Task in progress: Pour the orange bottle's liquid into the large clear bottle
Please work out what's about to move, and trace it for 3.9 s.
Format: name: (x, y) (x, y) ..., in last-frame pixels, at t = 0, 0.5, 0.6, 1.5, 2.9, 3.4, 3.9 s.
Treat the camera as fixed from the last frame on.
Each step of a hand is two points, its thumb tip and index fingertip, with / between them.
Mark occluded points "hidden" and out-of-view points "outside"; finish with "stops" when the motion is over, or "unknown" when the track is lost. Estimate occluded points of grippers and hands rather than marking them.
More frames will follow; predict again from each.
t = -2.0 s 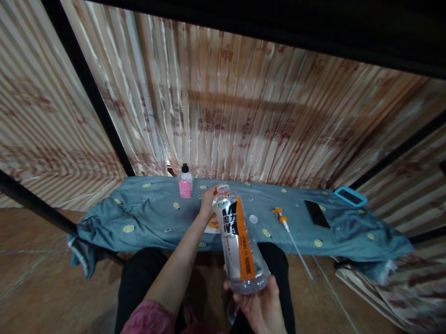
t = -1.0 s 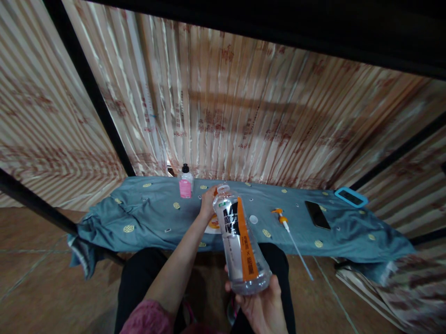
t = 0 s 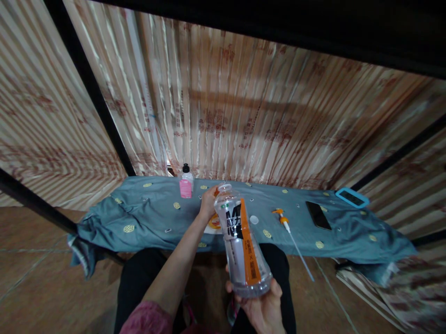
right hand: (270, 278)/(247, 261) (270, 278)/(246, 259) (270, 277)/(246, 262) (272, 273)/(251, 279) (275, 270)/(246, 263) (275, 270)/(249, 261) (276, 273)/(248, 266)

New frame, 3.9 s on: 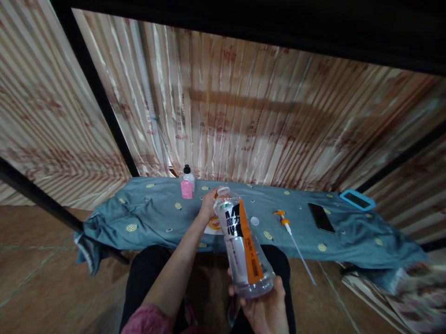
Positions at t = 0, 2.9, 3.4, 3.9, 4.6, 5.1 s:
right hand: (273, 273)/(245, 266) (272, 274)/(245, 266) (274, 277)/(245, 267) (278, 285)/(244, 269) (276, 281)/(247, 264) (276, 280)/(248, 264)

